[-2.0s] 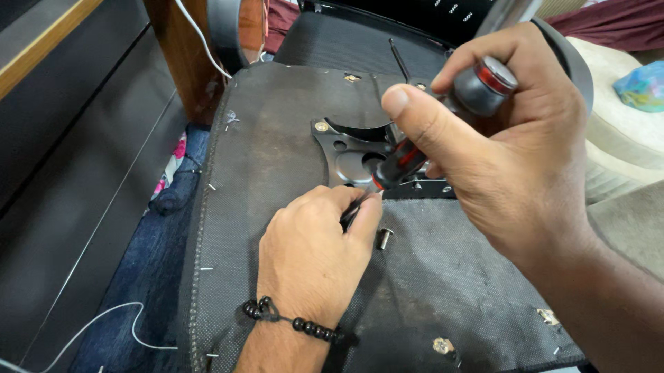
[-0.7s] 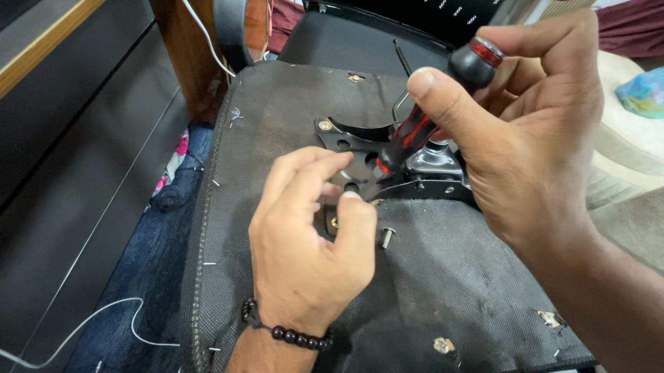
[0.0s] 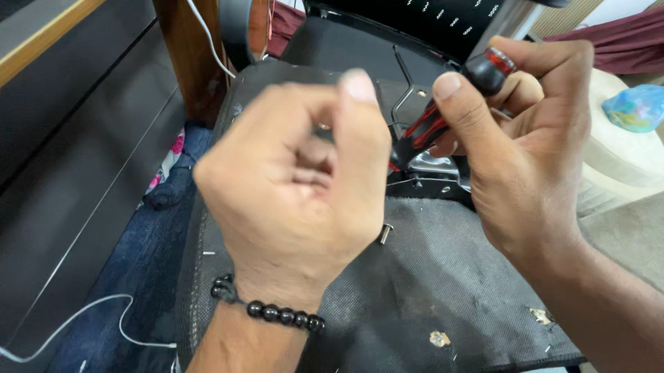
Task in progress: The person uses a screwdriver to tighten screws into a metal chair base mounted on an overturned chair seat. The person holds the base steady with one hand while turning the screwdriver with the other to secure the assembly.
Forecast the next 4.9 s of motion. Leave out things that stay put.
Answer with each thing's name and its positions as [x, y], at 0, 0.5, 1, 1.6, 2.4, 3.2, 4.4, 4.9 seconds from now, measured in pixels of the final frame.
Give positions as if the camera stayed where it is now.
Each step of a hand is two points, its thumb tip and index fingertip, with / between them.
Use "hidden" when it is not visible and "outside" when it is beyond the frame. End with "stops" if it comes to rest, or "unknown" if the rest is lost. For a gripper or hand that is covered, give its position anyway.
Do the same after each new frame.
red and black screwdriver: [422, 133] [401, 147] [392, 157] [429, 150] [456, 183] [436, 148] [510, 244] [493, 257]
silver bolt: [386, 234] [386, 234] [386, 234] [386, 234] [386, 234] [386, 234] [386, 234] [391, 218]
left hand: [359, 106]/[352, 130] [414, 221]/[378, 164] [400, 206]/[376, 221] [328, 179]/[340, 162] [337, 185]/[340, 173] [384, 201]/[375, 190] [411, 247]/[386, 213] [382, 214]/[383, 206]
right hand: [451, 89]/[501, 52] [437, 113]/[459, 48] [444, 143]/[422, 52] [482, 93]/[459, 57] [553, 148]/[525, 145] [509, 57]/[451, 54] [604, 266]/[563, 259] [568, 266]/[523, 270]

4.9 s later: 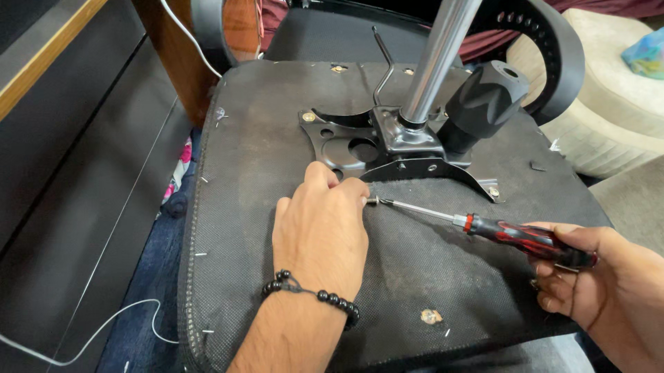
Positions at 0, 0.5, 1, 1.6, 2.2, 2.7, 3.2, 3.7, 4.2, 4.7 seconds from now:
red and black screwdriver: [493, 230] [508, 227] [541, 205] [604, 162] [595, 154] [582, 141] [584, 128] [602, 123] [613, 125] [587, 120]
silver bolt: [371, 201] [370, 195] [369, 185] stops
left hand: [362, 198]/[365, 190] [353, 199]/[365, 189] [473, 203]/[469, 194] [503, 196]/[500, 165] [502, 187]/[505, 182] [499, 187]/[501, 182] [510, 180]/[501, 179] [513, 177]/[513, 167] [519, 177]/[504, 173] [521, 184]/[518, 151]
right hand: [569, 231]/[525, 240] [591, 238]/[544, 240] unknown

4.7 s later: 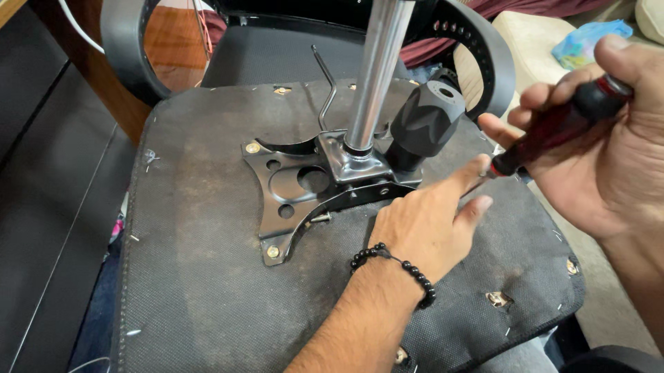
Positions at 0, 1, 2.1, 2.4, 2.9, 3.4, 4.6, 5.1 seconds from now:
red and black screwdriver: [534, 143] [521, 164] [525, 140] [525, 137] [519, 131] [534, 140] [527, 147] [539, 139]
left hand: [480, 206]/[475, 170] [513, 185]/[480, 146] [512, 178]/[488, 175] [478, 200]/[479, 179] [472, 199]/[473, 182] [469, 203]/[476, 183] [469, 207]/[471, 188] [478, 208]/[472, 195]
right hand: [619, 63]/[574, 112] [637, 64]/[603, 124] [616, 76]/[565, 115] [613, 89]/[578, 74] [554, 91]/[568, 49] [561, 109]/[592, 61] [532, 121]/[550, 113] [568, 116]/[555, 94]

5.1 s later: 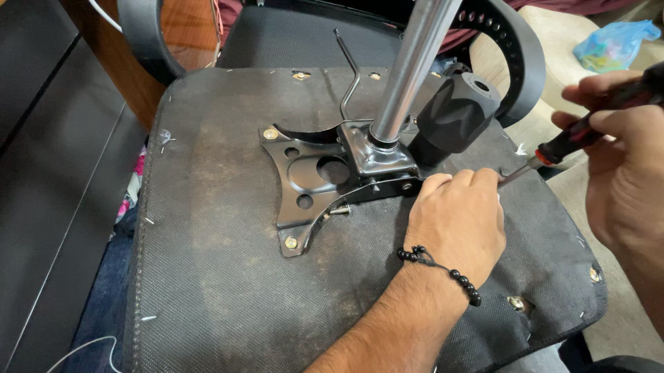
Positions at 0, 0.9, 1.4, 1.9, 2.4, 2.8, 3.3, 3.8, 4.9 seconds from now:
red and black screwdriver: [571, 139] [562, 147] [571, 148] [570, 131] [568, 125] [571, 141] [566, 128] [563, 146] [582, 138]
left hand: [496, 208]/[490, 194] [495, 197]/[489, 187] [494, 195]/[496, 182] [498, 196]/[488, 192] stops
right hand: [605, 115]/[594, 91] [656, 63]/[613, 103] [656, 71]/[646, 101] [646, 63]/[632, 91] [639, 59]/[624, 83] [640, 67]/[625, 91] [652, 70]/[612, 95] [650, 72]/[623, 101] outside/[608, 118]

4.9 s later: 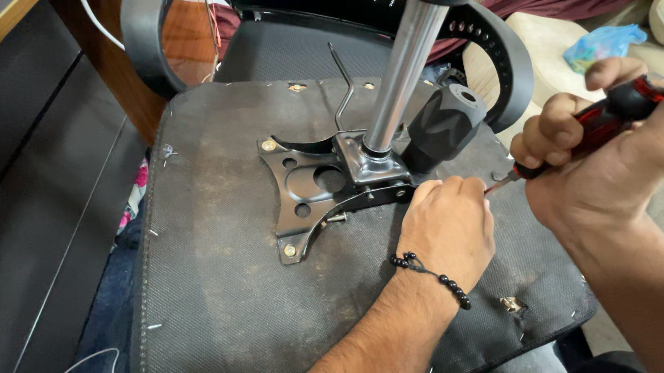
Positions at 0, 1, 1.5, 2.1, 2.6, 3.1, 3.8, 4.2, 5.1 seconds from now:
red and black screwdriver: [565, 145] [577, 157] [572, 152] [566, 149] [564, 149] [565, 149] [561, 146] [559, 147] [553, 146]
right hand: outside/[589, 126] outside/[602, 137] outside/[606, 123] outside/[593, 129] outside/[588, 130] outside/[586, 133] outside/[618, 106] outside/[622, 108] outside/[602, 103]

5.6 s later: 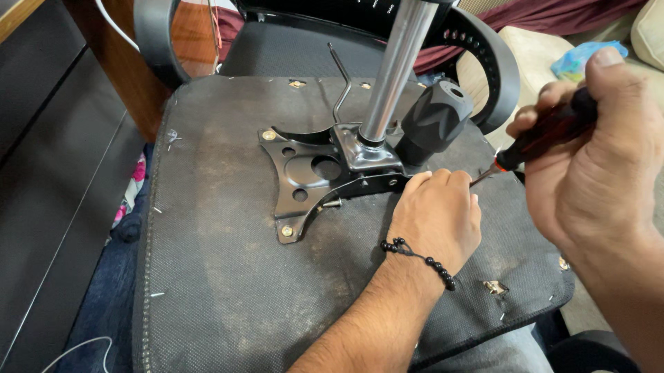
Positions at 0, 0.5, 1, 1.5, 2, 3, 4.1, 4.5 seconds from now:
red and black screwdriver: [531, 142] [535, 135] [539, 139] [535, 142] [525, 138] [528, 126] [546, 137] [523, 131]
right hand: [611, 72]/[582, 101] [630, 73]/[571, 99] [637, 82]/[571, 124] [627, 81]/[559, 148] [624, 95]/[547, 118] [575, 76]/[554, 84] [599, 62]/[576, 94] [582, 87]/[560, 86]

